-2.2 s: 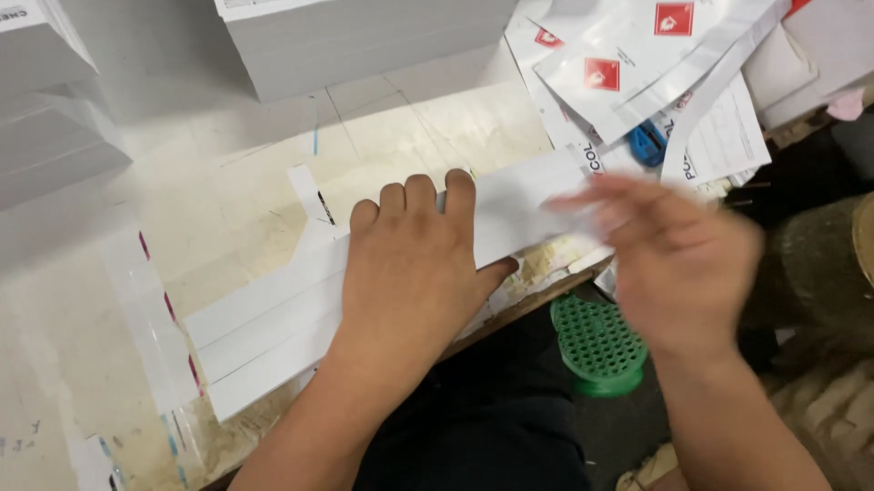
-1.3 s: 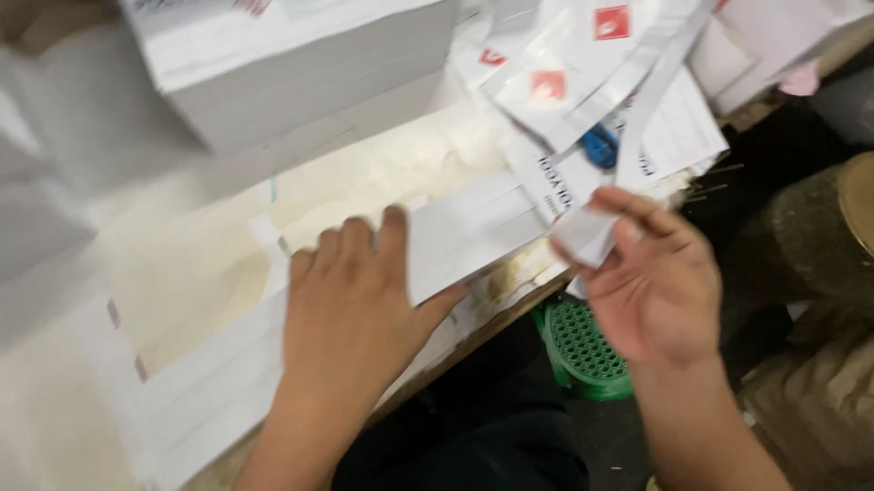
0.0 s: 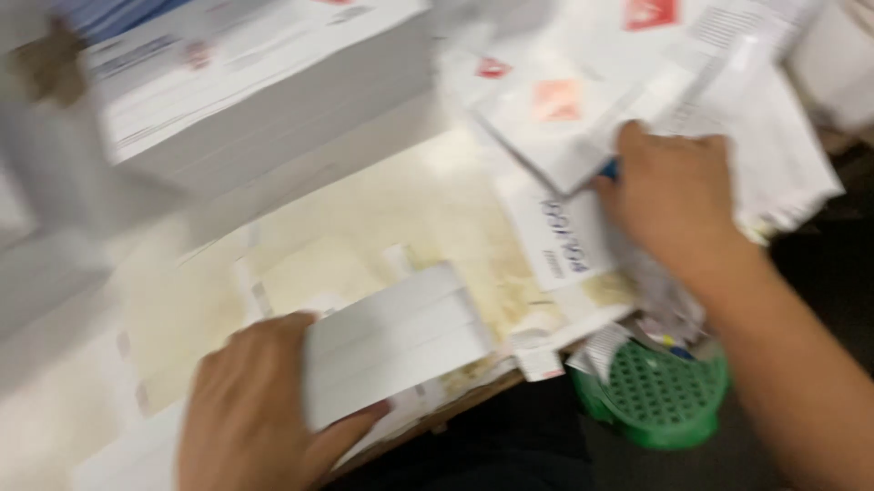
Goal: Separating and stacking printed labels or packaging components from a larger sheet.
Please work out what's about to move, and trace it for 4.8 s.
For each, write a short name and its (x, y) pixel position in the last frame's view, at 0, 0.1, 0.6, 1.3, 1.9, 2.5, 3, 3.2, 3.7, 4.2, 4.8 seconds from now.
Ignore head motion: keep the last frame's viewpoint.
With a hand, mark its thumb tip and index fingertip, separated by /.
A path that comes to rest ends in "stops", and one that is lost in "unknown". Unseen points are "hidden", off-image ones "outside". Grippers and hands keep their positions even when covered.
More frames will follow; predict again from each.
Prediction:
thick stack of white POLYCOL labels: (280, 396) (281, 391) (249, 397) (229, 409) stops
blue utility knife: (610, 169) (636, 166) (673, 156) (586, 437) (605, 441) (588, 452) (586, 438) (569, 439) (559, 442) (547, 449) (520, 444)
left hand: (371, 406)/(294, 320) (381, 400)/(303, 319) (349, 406)/(286, 322) (338, 403)/(272, 328) (337, 401)/(272, 323) (335, 407)/(272, 324) (338, 401)/(272, 326) (343, 402)/(276, 324) stops
right hand: (599, 187)/(631, 157) (611, 195)/(641, 140) (654, 209)/(669, 160) (583, 489)/(544, 404) (611, 490)/(572, 407) (600, 489)/(560, 410) (608, 479)/(570, 403) (588, 477)/(551, 402) (585, 480)/(546, 404) (576, 485)/(532, 405) (561, 479)/(515, 401)

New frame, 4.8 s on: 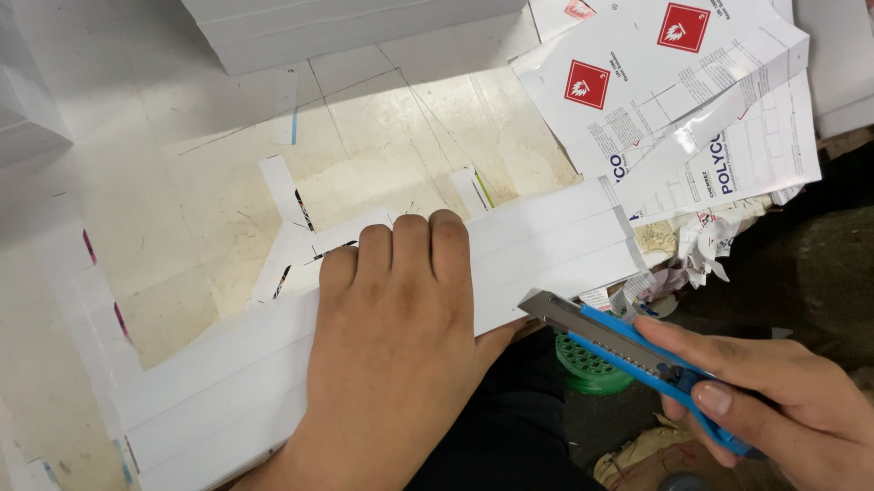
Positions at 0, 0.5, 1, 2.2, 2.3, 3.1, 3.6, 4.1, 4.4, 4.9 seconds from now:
thick stack of white POLYCOL labels: (376, 330) (360, 332) (374, 327) (356, 337) (353, 337) (371, 348) (365, 342) (355, 352) (369, 337) (369, 331)
blue utility knife: (642, 366) (672, 179) (663, 144) stops
small white sticker scrap: (594, 299) (594, 299) (594, 299) (580, 292) (643, 254) (605, 314) (567, 291) (567, 288) (580, 291) (589, 283)
left hand: (521, 328)/(442, 232) (508, 328)/(436, 233) (506, 334)/(435, 230) (500, 315)/(434, 240) (502, 317)/(433, 240) (520, 314)/(449, 236) (518, 320)/(446, 237) (509, 319)/(436, 235) (514, 322)/(446, 239) (521, 318)/(454, 238)
right hand: (706, 389)/(647, 326) (688, 199)/(688, 187) (610, 303)/(635, 264) (595, 288)/(584, 264) (596, 304)/(583, 276) (605, 360)/(686, 305) (648, 305)/(623, 274) (633, 308)/(621, 271) (645, 301)/(637, 269) (648, 300)/(646, 270)

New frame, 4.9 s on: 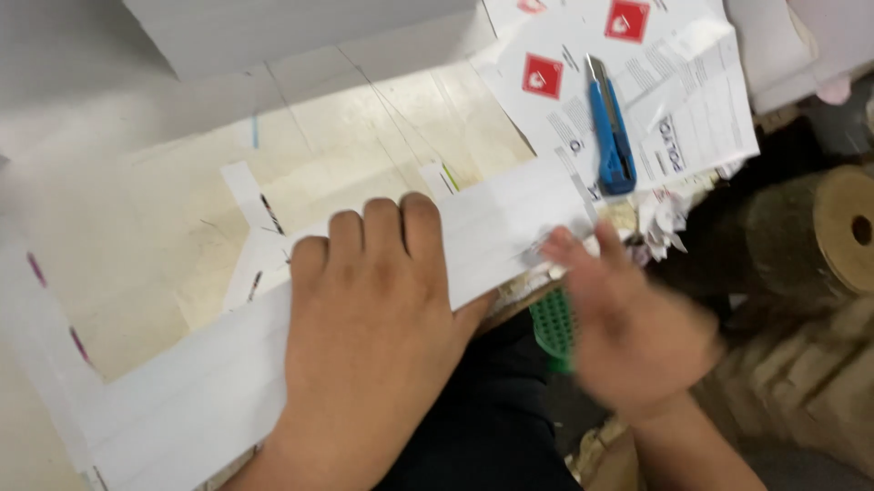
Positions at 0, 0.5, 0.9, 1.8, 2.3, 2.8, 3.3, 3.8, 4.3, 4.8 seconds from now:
thick stack of white POLYCOL labels: (339, 321) (336, 315) (334, 329) (340, 322) (345, 322) (348, 322) (351, 317) (345, 319) (353, 312) (356, 313)
small white sticker scrap: (546, 256) (577, 245) (580, 245) (623, 244) (625, 248) (634, 239) (631, 249) (594, 261) (569, 263) (581, 262)
right hand: (600, 265)/(595, 238) (606, 248)/(603, 223) (590, 273)/(583, 237) (661, 244)/(651, 210) (665, 252)/(664, 218) (672, 236)/(663, 213) (666, 249)/(662, 221) (609, 272)/(617, 240) (595, 268)/(590, 235) (613, 269)/(603, 239)

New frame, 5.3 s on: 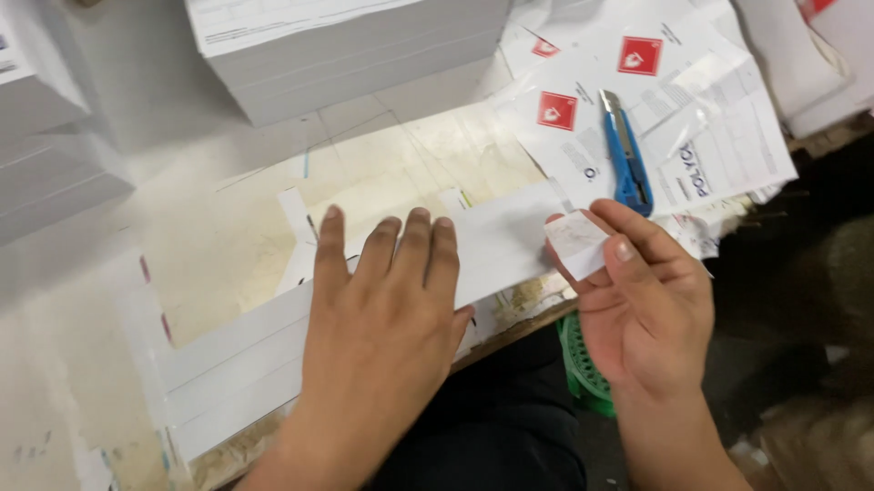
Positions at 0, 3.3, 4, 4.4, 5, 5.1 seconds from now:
thick stack of white POLYCOL labels: (369, 311) (428, 345) (471, 220) (578, 116) (635, 129) (584, 205)
left hand: (465, 320)/(435, 221) (267, 489)/(167, 366) (200, 402)/(222, 302) (399, 479)/(26, 159) (514, 275)/(448, 146) (497, 318)/(452, 205)
right hand: (623, 243)/(599, 209) (385, 466)/(354, 318) (571, 193)/(542, 154) (781, 159)/(716, 94) (700, 203)/(684, 182) (630, 253)/(635, 235)

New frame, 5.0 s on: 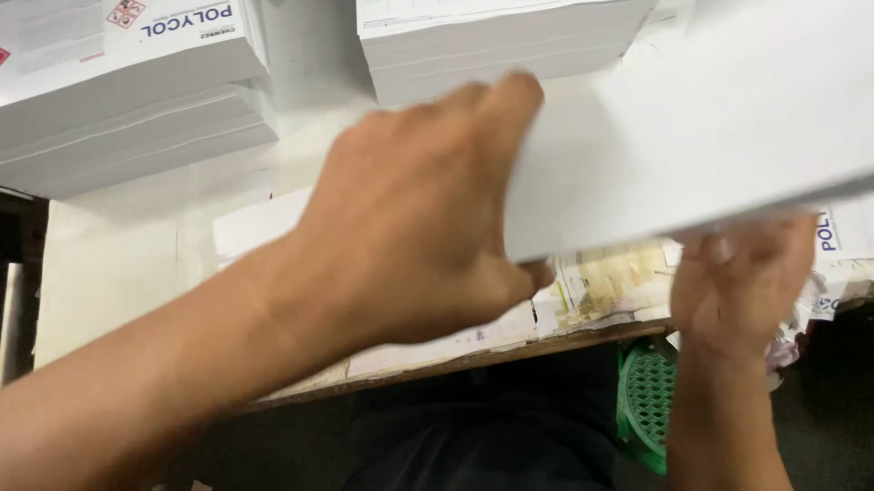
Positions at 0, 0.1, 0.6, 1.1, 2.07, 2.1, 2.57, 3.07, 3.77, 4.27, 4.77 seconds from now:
thick stack of white POLYCOL labels: (669, 157) (621, 220) (483, 274) (498, 252) (488, 272) (489, 276) (485, 279) (461, 278) (439, 298) (472, 276) (458, 243)
left hand: (524, 258)/(492, 146) (509, 294)/(491, 195) (329, 326)/(253, 218) (368, 305)/(318, 218) (322, 358)/(276, 257) (318, 359)/(277, 258) (339, 357)/(276, 272) (329, 379)/(301, 276) (205, 322)/(260, 257) (431, 351)/(431, 305) (420, 301)/(407, 290)
right hand: (737, 238)/(730, 217) (671, 278)/(678, 262) (637, 297)/(670, 201) (649, 273)/(669, 174) (644, 273)/(644, 200) (646, 272)/(645, 197) (639, 256)/(639, 206) (448, 343)/(465, 161) (509, 350)/(506, 212) (483, 185)/(505, 203) (467, 159)/(481, 198)

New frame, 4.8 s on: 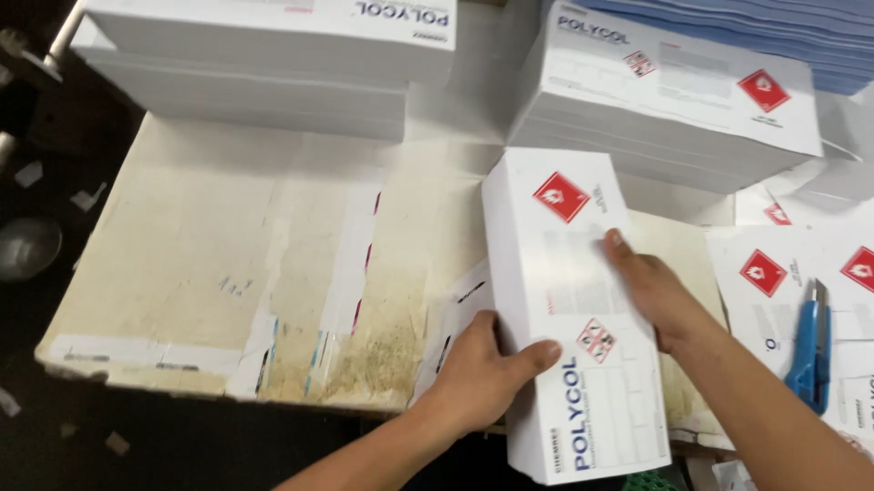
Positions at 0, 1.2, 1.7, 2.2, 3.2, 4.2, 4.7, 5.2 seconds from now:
thick stack of white POLYCOL labels: (576, 314) (534, 292) (210, 293) (219, 279) (215, 274) (229, 274) stops
thin stack of white POLYCOL labels: hidden hidden hidden hidden hidden (209, 275) (567, 319) (599, 335)
left hand: (554, 358)/(514, 339) (498, 313)/(478, 305) (153, 315)/(168, 311) (144, 297)/(148, 281) (120, 252)/(134, 279) (78, 241)/(100, 281) (473, 317)/(420, 226) (474, 342)/(446, 274)
right hand: (608, 244)/(587, 278) (614, 270)/(604, 256) (608, 331)/(594, 316) (386, 368)/(373, 328) (226, 350)/(279, 287) (297, 296)/(324, 261) (617, 353)/(604, 330) (697, 379)/(700, 344)

